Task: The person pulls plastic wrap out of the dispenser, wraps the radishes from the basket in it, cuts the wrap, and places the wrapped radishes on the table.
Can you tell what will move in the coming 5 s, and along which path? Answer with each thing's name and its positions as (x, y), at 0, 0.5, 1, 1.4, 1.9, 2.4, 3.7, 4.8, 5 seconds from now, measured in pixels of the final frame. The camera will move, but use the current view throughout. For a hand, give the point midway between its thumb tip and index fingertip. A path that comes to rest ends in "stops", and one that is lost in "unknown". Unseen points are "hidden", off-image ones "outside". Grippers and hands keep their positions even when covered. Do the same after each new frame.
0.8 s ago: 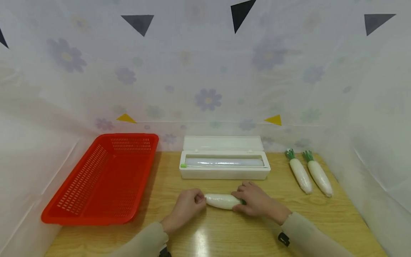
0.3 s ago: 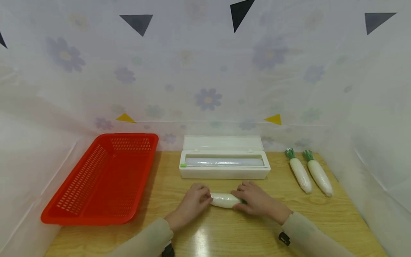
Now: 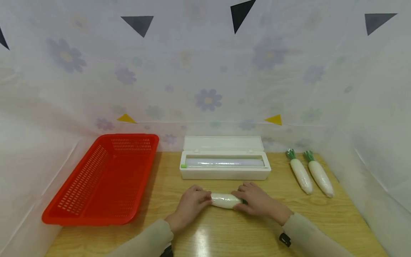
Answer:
left hand: (215, 200) (215, 199) (214, 201) (216, 199) (216, 202) (209, 200) (205, 197) (207, 203) (207, 206)
right hand: (234, 200) (234, 200) (234, 200) (234, 200) (238, 199) (252, 196) (250, 195) (245, 194) (247, 198)

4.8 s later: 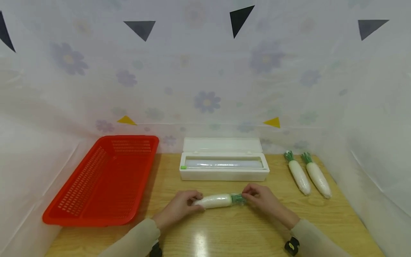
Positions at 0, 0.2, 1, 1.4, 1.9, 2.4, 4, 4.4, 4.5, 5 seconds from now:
plastic-wrapped white radish with green top: (219, 201) (219, 205) (222, 213) (224, 215) (227, 217) (229, 217) (289, 207) (289, 186) (288, 182) hidden
left hand: (206, 204) (206, 207) (215, 215) (219, 222) (225, 229) (228, 228) (197, 199) (193, 198) (193, 198) unknown
right hand: (244, 195) (246, 199) (244, 198) (244, 199) (233, 209) (229, 212) (290, 204) (292, 184) (291, 181) unknown

